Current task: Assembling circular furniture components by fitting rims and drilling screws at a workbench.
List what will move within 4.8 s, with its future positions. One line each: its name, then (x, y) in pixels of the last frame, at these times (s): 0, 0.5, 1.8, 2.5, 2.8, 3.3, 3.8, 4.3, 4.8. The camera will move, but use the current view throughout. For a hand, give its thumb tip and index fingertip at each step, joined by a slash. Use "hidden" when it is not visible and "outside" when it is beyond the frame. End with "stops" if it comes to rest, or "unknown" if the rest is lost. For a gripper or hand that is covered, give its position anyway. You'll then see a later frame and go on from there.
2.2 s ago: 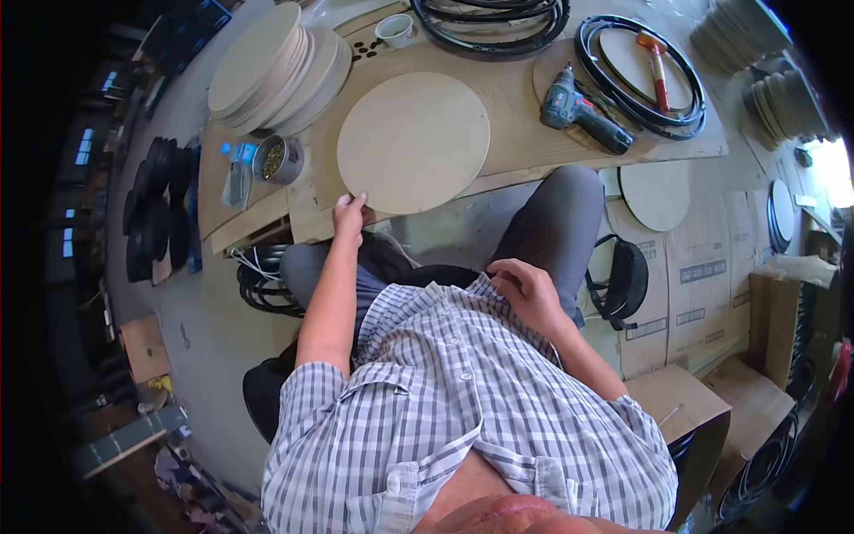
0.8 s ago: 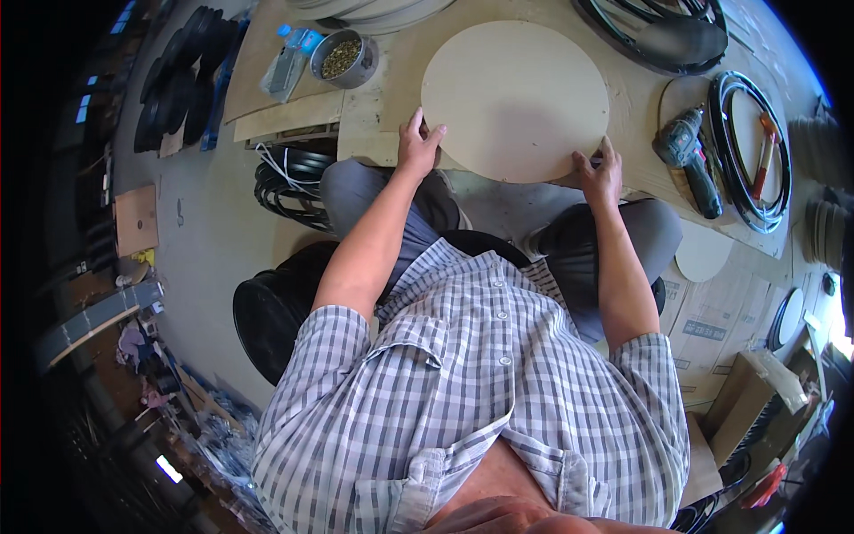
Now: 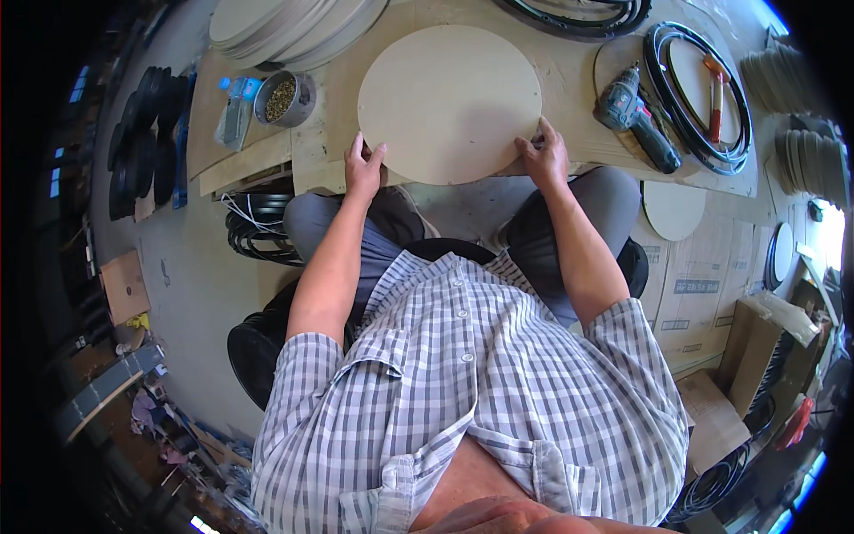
black circular rim with screw tabs: hidden hidden hidden hidden hidden hidden (617, 459) (667, 464) (724, 491)
left hand: (384, 145)/(358, 131) (420, 147)/(400, 116) (447, 135)/(435, 99) (450, 133)/(438, 97) (419, 122)/(414, 93) (416, 89)/(407, 61) (401, 60)/(397, 35) (371, 61)/(366, 41) (425, 63)/(424, 51)
right hand: (517, 140)/(536, 119) (515, 139)/(540, 117) (514, 145)/(536, 122) (521, 145)/(543, 126) (634, 224)/(649, 209) (618, 454)/(616, 460) (631, 436)/(631, 442) (686, 482)/(680, 484) (738, 532)/(743, 524)

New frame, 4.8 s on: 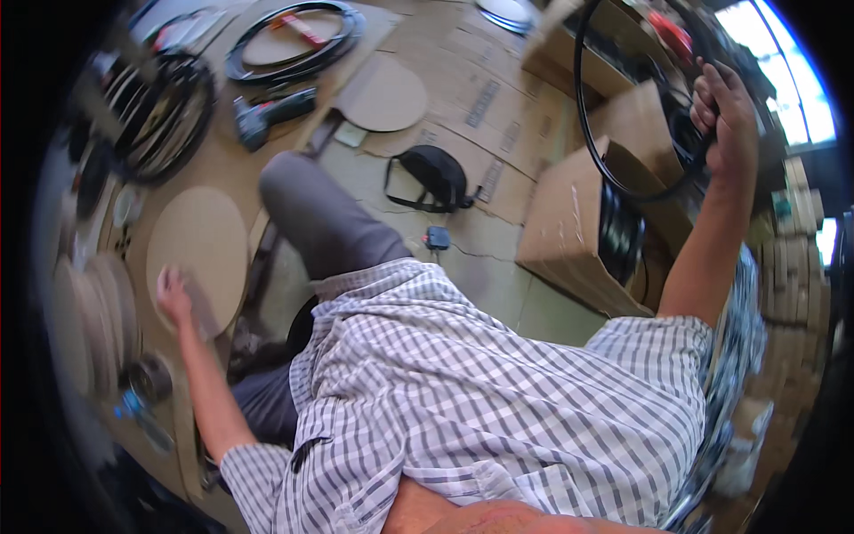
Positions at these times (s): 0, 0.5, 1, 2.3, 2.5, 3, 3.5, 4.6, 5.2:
black circular rim with screw tabs: (645, 91) (225, 222) (199, 272) (207, 269) (209, 267) stops
left hand: (171, 269)/(166, 264) (158, 300)/(168, 300) (179, 335)/(178, 339) (177, 334)/(177, 337) stops
right hand: (708, 66)/(701, 62) (290, 258)/(252, 277) (261, 270)/(253, 275) (217, 187)/(227, 183) (220, 184)/(232, 180) stops

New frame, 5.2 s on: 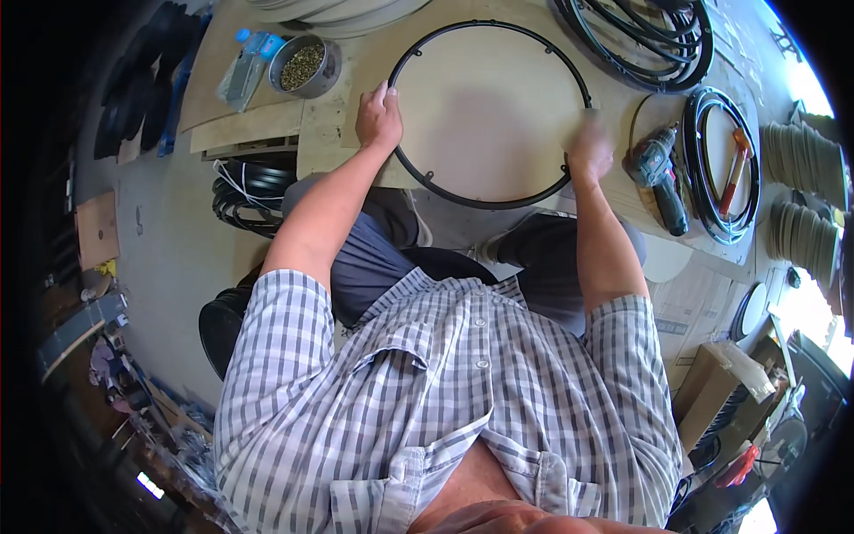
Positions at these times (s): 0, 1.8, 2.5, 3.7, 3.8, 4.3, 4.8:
left hand: (391, 89)/(384, 82) (394, 145)/(393, 157) (401, 82)/(384, 84) (397, 72)/(389, 83) (397, 71)/(388, 83) (384, 94)/(380, 107) (389, 107)/(385, 120)
right hand: (589, 119)/(588, 131) (563, 154)/(554, 169) (569, 104)/(591, 94) (573, 101)/(584, 110) stops

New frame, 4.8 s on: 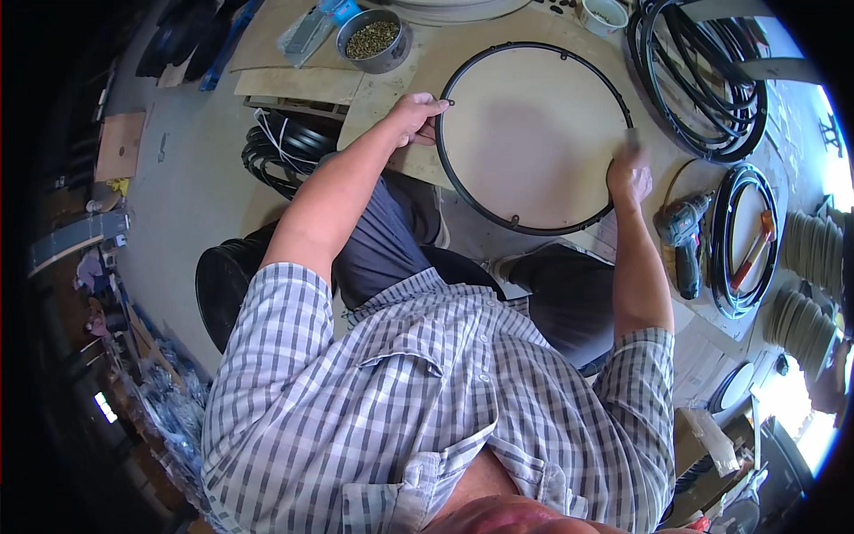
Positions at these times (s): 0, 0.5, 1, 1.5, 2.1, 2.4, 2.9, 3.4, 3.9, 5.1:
left hand: (447, 103)/(440, 114) (480, 77)/(444, 34) (446, 102)/(437, 94) (455, 101)/(445, 104) (451, 105)/(439, 110) (458, 96)/(447, 96) (459, 79)/(453, 79) (469, 52)/(464, 43) (467, 75)/(460, 77) (460, 161)/(448, 165)
right hand: (625, 141)/(630, 153) (626, 143)/(631, 154) (625, 142)/(631, 152) (626, 143)/(632, 154) (626, 157)/(629, 168) (630, 171)/(630, 182) (627, 167)/(630, 175) (630, 174)/(630, 182) (620, 178)/(621, 188) (613, 177)/(607, 191)

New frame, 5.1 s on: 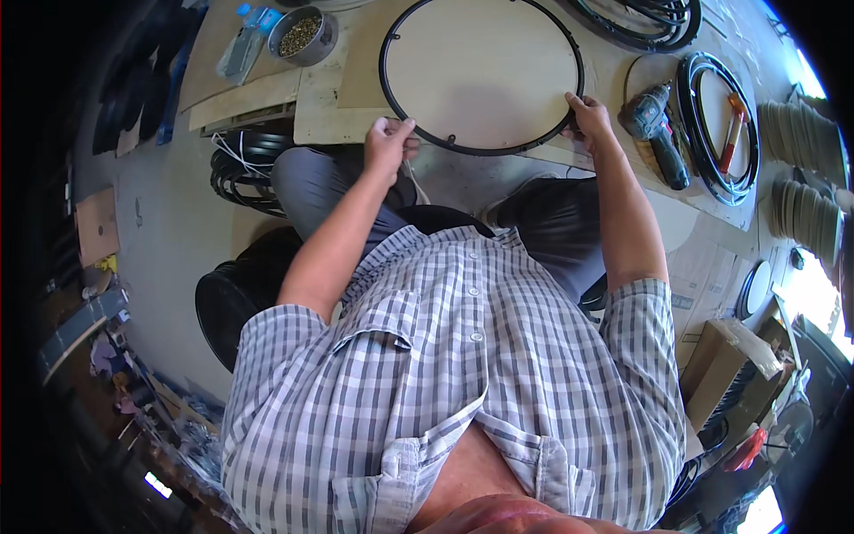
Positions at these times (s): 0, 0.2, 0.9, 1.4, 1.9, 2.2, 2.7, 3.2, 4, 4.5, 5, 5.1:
round wooden panel with one black face: (482, 69) (476, 69) (470, 72) (469, 72) (469, 72) (469, 72) (480, 80) (509, 23) (465, 111) stops
black circular rim with screw tabs: (482, 71) (476, 70) (470, 74) (470, 77) (469, 76) (470, 76) (480, 83) (505, 24) (466, 111) stops
left hand: (409, 119)/(400, 127) (408, 121)/(404, 130) (382, 68)/(368, 59) (417, 61)/(391, 25) (419, 57)/(394, 20) (391, 76)/(368, 64) (378, 83)/(375, 96) (362, 38)/(406, 43) (378, 119)/(381, 124) (380, 118)/(379, 124) (364, 97)/(373, 106) (367, 89)/(375, 101)
right hand: (564, 91)/(563, 107) (559, 98)/(557, 113) (552, 81)/(567, 73) (533, 50)/(556, 24) (533, 49)/(556, 23) (539, 59)/(566, 37) (568, 79)/(577, 92) (560, 70)/(571, 48) (540, 142)/(559, 144) (545, 133)/(551, 142) (555, 135)/(550, 147) (557, 135)/(551, 145)

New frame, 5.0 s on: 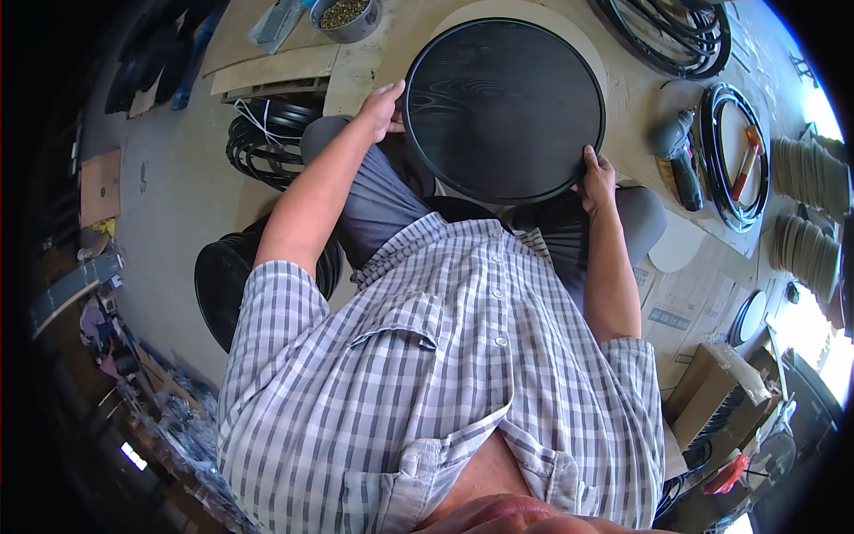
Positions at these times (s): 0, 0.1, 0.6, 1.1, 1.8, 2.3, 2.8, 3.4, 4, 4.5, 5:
round wooden panel with one black face: (503, 109) (505, 111) (507, 113) (505, 112) (503, 118) (506, 114) (518, 84) (522, 83) stops
black circular rim with screw tabs: (503, 109) (505, 111) (508, 113) (505, 112) (502, 116) (505, 113) (517, 84) (518, 83) (519, 86) (520, 83) (525, 82)
left hand: (404, 81)/(411, 92) (408, 73)/(414, 87) (430, 70)/(421, 80) (444, 148)/(430, 146) (451, 166)/(445, 162) (450, 168)/(444, 165) (430, 90)/(411, 74) (427, 94)/(413, 77) (419, 59)/(411, 46) (429, 61)/(418, 45) (439, 41)/(429, 44)
right hand: (585, 147)/(578, 158) (587, 147)/(579, 155) (586, 146)/(581, 158) (557, 166)/(558, 164) (545, 165)/(553, 163) (550, 166)/(550, 166) (496, 162)/(491, 174) (583, 138)/(590, 147) (558, 154)/(566, 164) (564, 154)/(560, 164) (561, 155)/(556, 169)

